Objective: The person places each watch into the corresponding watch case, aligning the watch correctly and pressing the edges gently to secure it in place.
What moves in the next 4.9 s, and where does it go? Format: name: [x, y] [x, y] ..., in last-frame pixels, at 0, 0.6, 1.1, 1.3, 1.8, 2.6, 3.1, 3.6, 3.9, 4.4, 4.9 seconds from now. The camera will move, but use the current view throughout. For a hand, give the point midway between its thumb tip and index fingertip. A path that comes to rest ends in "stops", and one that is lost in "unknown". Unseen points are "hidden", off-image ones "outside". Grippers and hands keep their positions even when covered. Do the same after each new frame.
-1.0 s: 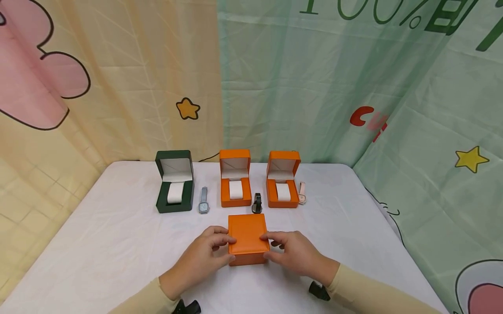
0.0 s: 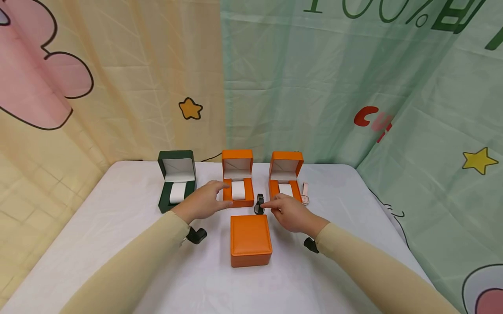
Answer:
black wristwatch: [259, 207] [259, 206] [259, 205] [259, 205] [258, 205] [257, 203] [257, 199] [258, 195] stops
right hand: [265, 210] [263, 210] [260, 207] [259, 208] [257, 209] [255, 210] [256, 203] [257, 195] stops

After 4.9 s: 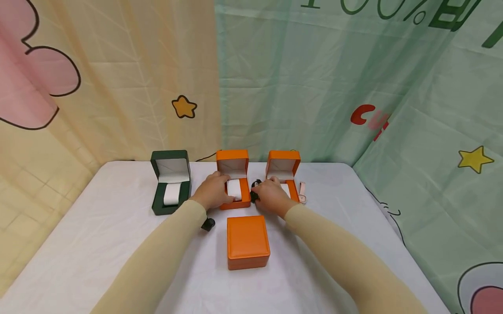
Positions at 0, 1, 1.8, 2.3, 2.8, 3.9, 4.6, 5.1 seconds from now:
black wristwatch: [255, 192] [258, 187] [256, 183] [256, 182] [255, 181] [253, 182] stops
right hand: [252, 197] [256, 191] [255, 186] [255, 184] [254, 183] [252, 182] stops

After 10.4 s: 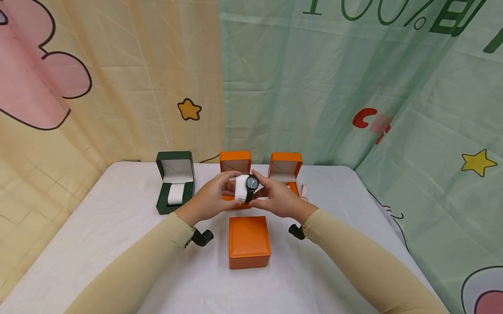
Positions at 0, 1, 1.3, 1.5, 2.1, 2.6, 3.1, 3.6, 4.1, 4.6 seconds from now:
right hand: [248, 186] [246, 190] [246, 190] [246, 190] [245, 189] [242, 191] stops

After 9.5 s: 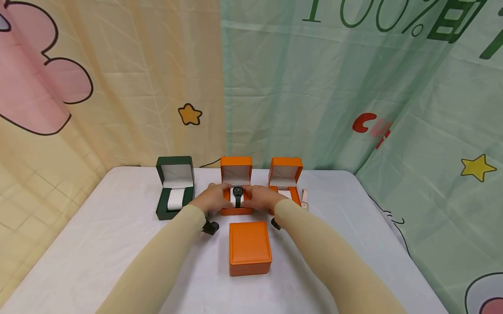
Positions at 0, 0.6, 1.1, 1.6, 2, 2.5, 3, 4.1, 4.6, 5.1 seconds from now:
left hand: [232, 197] [232, 199] [231, 198] [231, 198] [231, 198] [231, 199] [231, 198] [231, 197] [231, 197] [225, 187]
right hand: [238, 196] [238, 197] [238, 196] [239, 197] [239, 197] [239, 197] [239, 197] [239, 195] [239, 195] [249, 185]

